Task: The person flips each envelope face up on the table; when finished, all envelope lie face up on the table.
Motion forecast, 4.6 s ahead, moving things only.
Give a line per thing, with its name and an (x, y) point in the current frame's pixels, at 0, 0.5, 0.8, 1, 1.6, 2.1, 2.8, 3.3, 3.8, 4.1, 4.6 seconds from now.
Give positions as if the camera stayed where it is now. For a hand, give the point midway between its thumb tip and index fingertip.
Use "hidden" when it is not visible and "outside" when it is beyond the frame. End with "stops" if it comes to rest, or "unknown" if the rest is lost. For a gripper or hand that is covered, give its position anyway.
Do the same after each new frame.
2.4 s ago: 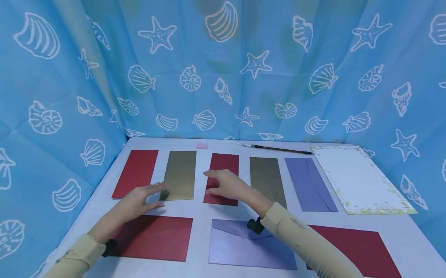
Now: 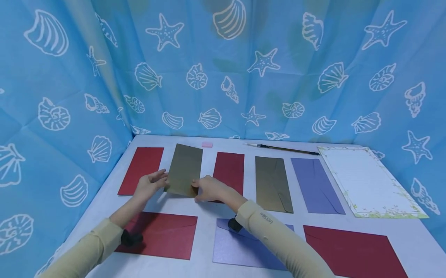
gold envelope: (185, 169) (191, 169) (190, 168) (192, 162) (188, 171) (186, 175) stops
left hand: (173, 173) (182, 169) (188, 171) (191, 174) (198, 186) (202, 188) (203, 192) (190, 194) (174, 198) stops
right hand: (197, 190) (197, 169) (195, 161) (196, 160) (201, 173) (204, 176) (207, 172) (202, 174) (197, 191) stops

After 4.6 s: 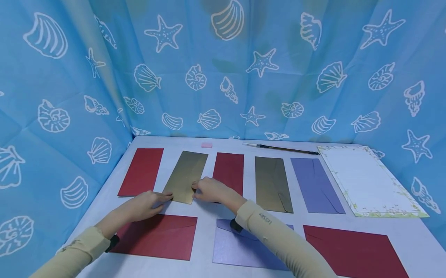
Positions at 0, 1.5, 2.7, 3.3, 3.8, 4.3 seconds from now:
left hand: (175, 200) (150, 194) (140, 188) (134, 184) (134, 184) (133, 179)
right hand: (197, 190) (186, 184) (155, 195) stops

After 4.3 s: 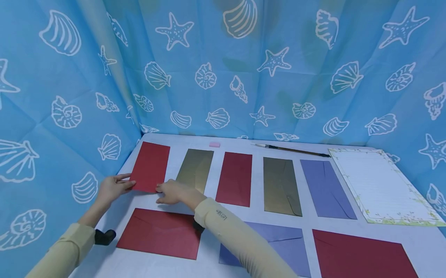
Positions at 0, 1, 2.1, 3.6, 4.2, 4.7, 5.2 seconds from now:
red envelope: (150, 167) (152, 157) (162, 162) (155, 171) stops
left hand: (141, 176) (145, 165) (159, 178) (162, 194) (144, 190) (145, 194) (148, 194)
right hand: (163, 193) (164, 172) (173, 167) (168, 183) (163, 190) (164, 191) (168, 188)

